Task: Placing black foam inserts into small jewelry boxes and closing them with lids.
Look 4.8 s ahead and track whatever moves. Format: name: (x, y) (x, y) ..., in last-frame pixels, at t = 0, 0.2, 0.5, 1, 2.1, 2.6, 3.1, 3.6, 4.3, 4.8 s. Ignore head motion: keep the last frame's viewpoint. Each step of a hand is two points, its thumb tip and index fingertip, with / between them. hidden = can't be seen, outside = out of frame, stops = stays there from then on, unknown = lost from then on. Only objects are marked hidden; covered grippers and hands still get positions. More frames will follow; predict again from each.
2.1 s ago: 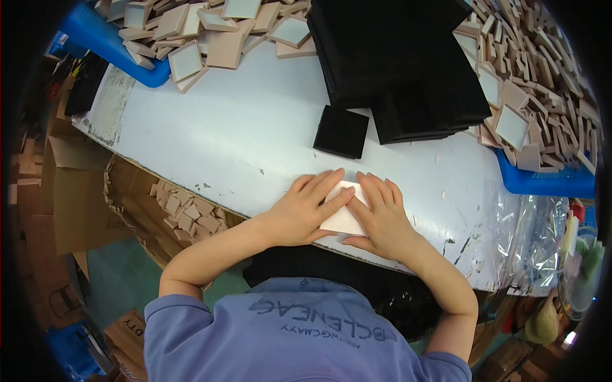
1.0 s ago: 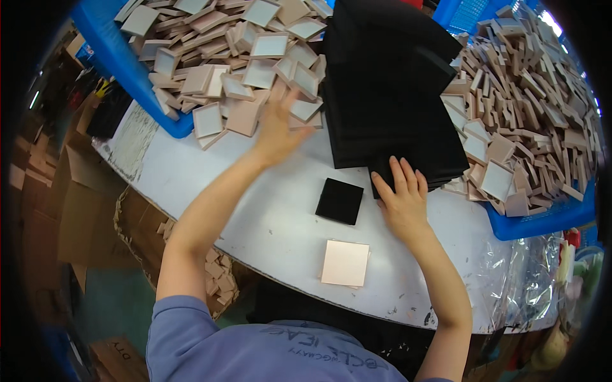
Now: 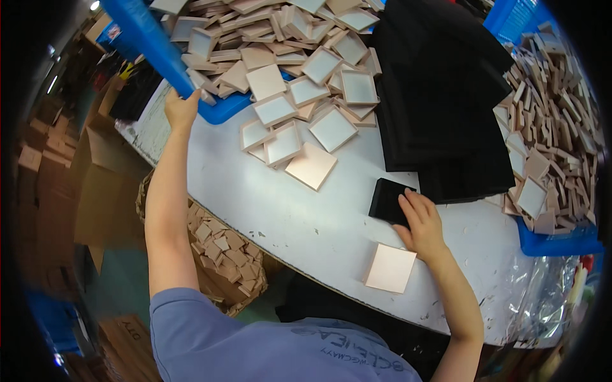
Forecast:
blue plastic crate: (163, 53) (124, 46) (131, 40) (143, 60) (148, 46) stops
pink box base: hidden hidden hidden hidden (355, 219) (388, 268) (376, 271) (378, 273) (392, 272) (384, 265)
black foam insert: (392, 202) (387, 200) (394, 205) (391, 201) (448, 227) (392, 267) (377, 270) (379, 272) (394, 270) (386, 264)
left hand: (199, 87)/(183, 88) (172, 94)/(161, 103) (178, 98)/(172, 98) (192, 107)/(170, 109) (336, 246)/(329, 244) (373, 293)/(385, 250) (363, 294)/(378, 268) (363, 296)/(390, 277) (366, 284)/(409, 267) (365, 286)/(389, 280)
right hand: (396, 227)/(403, 197) (391, 226)/(396, 197) (395, 231)/(400, 201) (397, 226)/(401, 197) (456, 246)/(461, 242) (394, 295)/(390, 286) (535, 203)/(552, 191) (567, 182)/(569, 177) (500, 239)/(508, 220) (500, 221)/(505, 210)

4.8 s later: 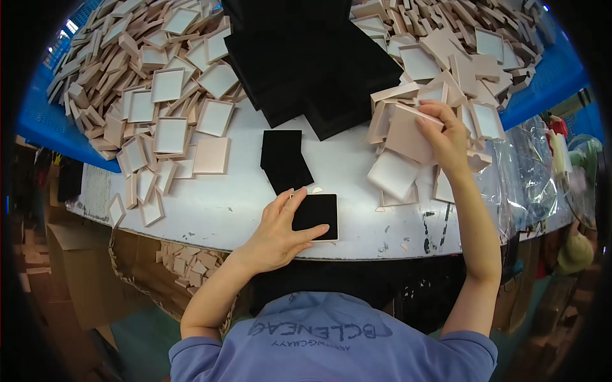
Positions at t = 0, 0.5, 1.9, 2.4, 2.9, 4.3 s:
pink box base: (314, 218) (312, 222) (302, 221) (304, 224) (314, 224) hidden
black foam insert: (316, 216) (312, 221) (302, 219) hidden hidden hidden
pink box lid: (413, 134) (407, 143) (325, 220) (312, 218) (315, 221) hidden
left hand: (306, 246)/(324, 230) (309, 248)/(306, 228) (315, 250)/(285, 196) (312, 248)/(282, 191) (307, 248)/(317, 210) (195, 193)/(189, 186)
right hand: (417, 122)/(420, 109) (424, 134)/(421, 119) (326, 248)/(323, 188) (327, 253)/(307, 212) (327, 254)/(312, 213) (307, 183)/(285, 159)

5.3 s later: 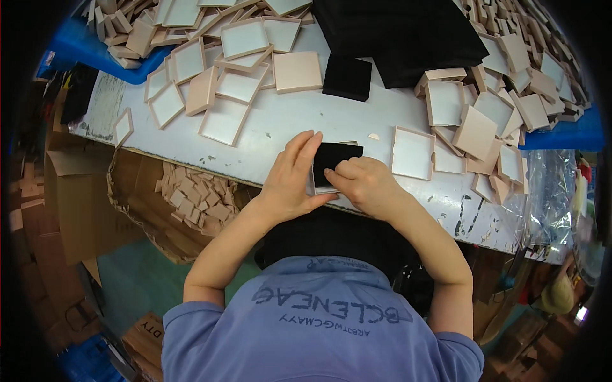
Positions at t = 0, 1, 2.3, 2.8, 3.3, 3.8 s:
pink box lid: (412, 154) (390, 149) (334, 165) hidden hidden hidden
pink box base: (225, 120) (225, 120) (225, 120) (343, 167) stops
black foam insert: (347, 76) (347, 76) (347, 76) (363, 68) (347, 163) (345, 165)
pink box lid: (475, 133) (475, 133) (475, 133) (475, 133) (475, 133) (423, 118)
left hand: (329, 193)/(319, 138) (324, 194)/(339, 154) (269, 151)/(251, 121) (332, 192)/(327, 182) (344, 196)/(333, 137) (343, 196)/(338, 146)
right hand: (339, 189)/(334, 178) (387, 167)/(407, 130) (345, 158)/(345, 117) (382, 87)/(380, 83) (363, 186)/(357, 177) (440, 142)/(442, 134)

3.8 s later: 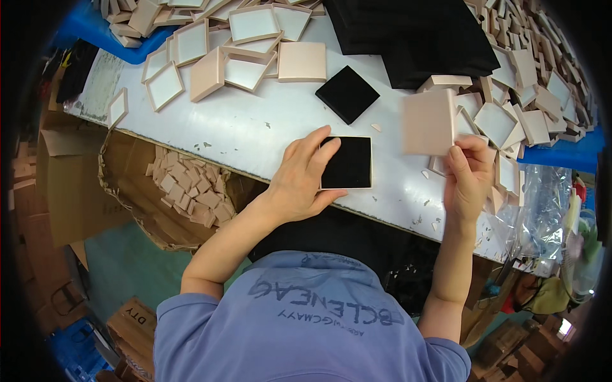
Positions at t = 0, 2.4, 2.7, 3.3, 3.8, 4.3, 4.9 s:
pink box base: (208, 74) (350, 161) (354, 158) (347, 163) (344, 160) (349, 163) hidden
black foam insert: (347, 95) (354, 159) (357, 158) (349, 175) hidden hidden hidden
pink box lid: hidden (466, 155) (464, 154) (357, 141) (347, 157) (352, 159) hidden
pink box base: (245, 71) (245, 71) (245, 71) (245, 71) (245, 71) (273, 93) (360, 158)
black foam insert: hidden (352, 95) (352, 95) (352, 95) (352, 95) (348, 95) (360, 158)
left hand: (340, 193)/(341, 142) (351, 197)/(345, 123) (351, 194)/(356, 139) (344, 196)/(327, 113) (338, 196)/(343, 127) (270, 124)/(262, 122) (350, 190)/(346, 131)
right hand: (444, 148)/(447, 141) (369, 193)/(365, 178) (442, 160)/(482, 135) (359, 176)/(357, 125) (348, 187)/(346, 147) (368, 112)/(362, 101) (377, 192)/(372, 180)

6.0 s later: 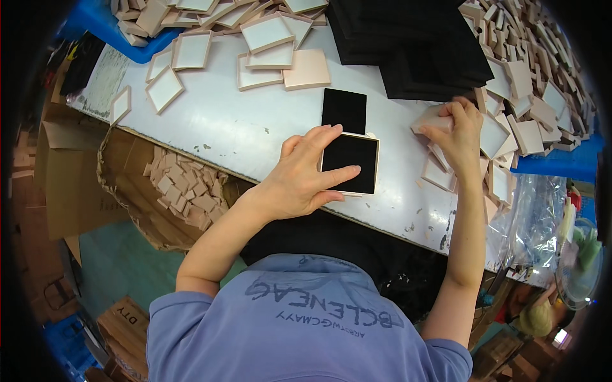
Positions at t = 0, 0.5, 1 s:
pink box lid: (433, 120) (426, 124) (349, 165)
left hand: (337, 198)/(355, 173) (336, 196)/(338, 134) (333, 202)/(352, 140)
right hand: (428, 128)/(445, 111) (422, 146)/(442, 118) (351, 207)/(342, 166)

